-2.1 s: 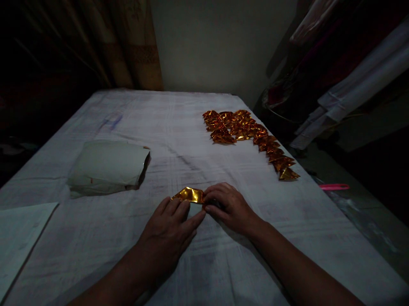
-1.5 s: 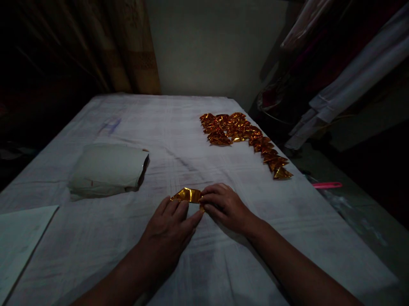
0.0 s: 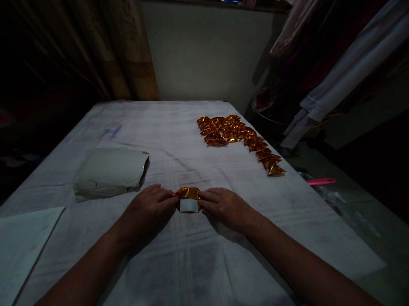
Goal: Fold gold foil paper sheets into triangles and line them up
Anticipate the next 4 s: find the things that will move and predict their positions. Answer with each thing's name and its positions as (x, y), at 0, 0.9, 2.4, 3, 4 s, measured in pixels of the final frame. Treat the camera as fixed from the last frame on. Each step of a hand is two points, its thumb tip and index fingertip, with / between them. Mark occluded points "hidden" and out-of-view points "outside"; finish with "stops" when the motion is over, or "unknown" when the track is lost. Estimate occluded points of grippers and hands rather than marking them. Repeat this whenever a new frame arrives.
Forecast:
left hand: (174, 204)/(179, 205) (176, 206)/(184, 204) (176, 196)/(172, 203) (174, 196)/(173, 201) (175, 211)/(182, 196)
right hand: (201, 207)/(196, 207) (203, 204)/(199, 203) (205, 195)/(202, 195) (187, 219)/(181, 195) (197, 212)/(195, 190)

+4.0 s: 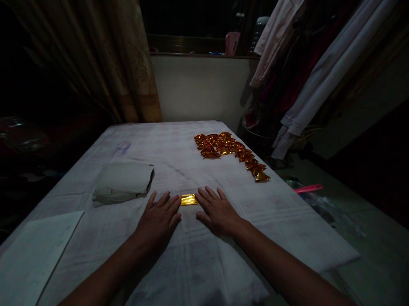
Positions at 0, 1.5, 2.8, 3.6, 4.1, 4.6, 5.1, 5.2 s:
gold foil paper folded into a triangle: (189, 200) (186, 189) (190, 186) (229, 154) stops
left hand: (177, 212)/(182, 200) (175, 187)/(173, 195) (179, 187)/(178, 192) stops
right hand: (195, 214)/(193, 195) (196, 186)/(191, 188) (202, 184)/(201, 186) (240, 152)/(239, 154) (234, 159)/(233, 160) (224, 162)/(223, 161) (221, 164)/(219, 162) (218, 167)/(215, 166)

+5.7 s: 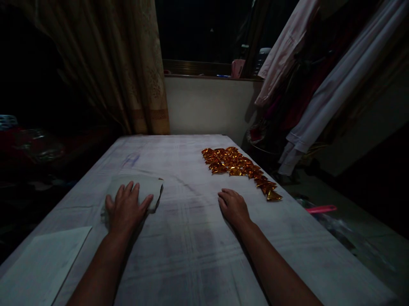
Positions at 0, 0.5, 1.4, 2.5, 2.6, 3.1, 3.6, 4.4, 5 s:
gold foil sheet with white back: (135, 189) (142, 188) (192, 201) (188, 204) (189, 205) (193, 212) (194, 205) (195, 216) (194, 216)
left hand: (148, 194)/(140, 184) (150, 193)/(151, 186) (195, 223)/(197, 211) (196, 220)/(195, 224) (194, 221)/(193, 227) (196, 229)/(199, 231) (181, 216)/(185, 220) (181, 214)/(180, 218) (180, 213)/(181, 214)
right hand: (221, 198)/(217, 195) (221, 198)/(217, 194) (212, 211)/(205, 206) (209, 205)/(205, 202) (213, 203)/(209, 196) (213, 209)/(209, 203) (219, 212)/(209, 203) (209, 209)/(207, 213) (205, 208)/(204, 205)

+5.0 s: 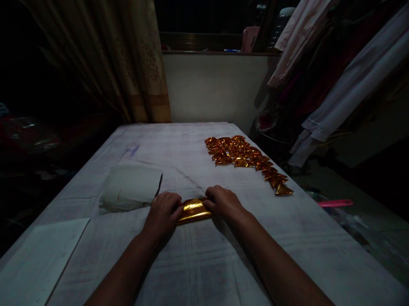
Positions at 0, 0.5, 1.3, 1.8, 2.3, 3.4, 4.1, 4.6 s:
left hand: (180, 206)/(180, 207) (186, 207)/(183, 204) (185, 206)/(187, 211) (184, 206)/(185, 209) (181, 206)/(183, 204) (190, 219)/(185, 212) (194, 220)/(186, 210) (195, 219)/(186, 209)
right hand: (206, 201)/(206, 197) (207, 205)/(203, 192) (205, 205)/(203, 201) (207, 203)/(204, 203) (208, 203)/(205, 199) (194, 223)/(198, 217) (212, 215)/(205, 206) (199, 217)/(197, 199)

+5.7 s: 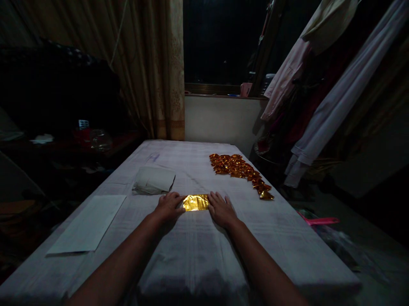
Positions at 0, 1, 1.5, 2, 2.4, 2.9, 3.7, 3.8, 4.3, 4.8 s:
gold foil sheet with white back: (196, 202) (199, 203) (198, 203) (198, 202) (195, 200) (199, 191) stops
left hand: (183, 209)/(187, 198) (202, 227)/(201, 207) (198, 225)/(199, 204) (188, 209)/(194, 201) (179, 205)/(188, 197) (193, 197)/(193, 197) (194, 197)/(194, 197) (193, 196)/(193, 198) (190, 194)/(187, 200) (188, 195)/(184, 201)
right hand: (209, 206)/(207, 195) (214, 206)/(209, 192) (205, 220)/(204, 203) (199, 224)/(196, 205) (205, 213)/(202, 201) (204, 201)/(203, 195) (205, 194)/(204, 196) (205, 194)/(204, 196) (207, 193)/(208, 196) (207, 194)/(209, 196)

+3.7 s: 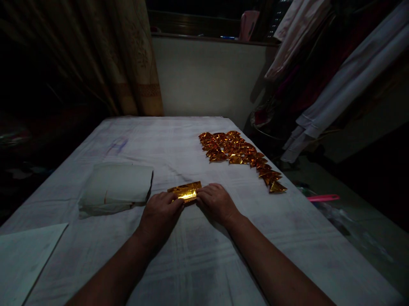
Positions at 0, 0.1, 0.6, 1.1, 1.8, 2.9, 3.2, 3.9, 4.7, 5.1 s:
left hand: (181, 205)/(182, 203) (180, 204)/(180, 206) (175, 205)/(171, 212) (172, 204)/(168, 212) (172, 204)/(166, 211) (180, 211)/(187, 205) (178, 213)/(187, 204) (175, 217)/(183, 208) (157, 224)/(167, 220) (174, 206)/(172, 192)
right hand: (197, 198)/(195, 199) (197, 198)/(196, 199) (200, 196)/(201, 198) (200, 196)/(202, 198) (201, 195)/(203, 199) (199, 195)/(197, 194) (192, 194)/(197, 193) (190, 212)/(184, 198) (197, 217)/(197, 196) (197, 217)/(196, 196)

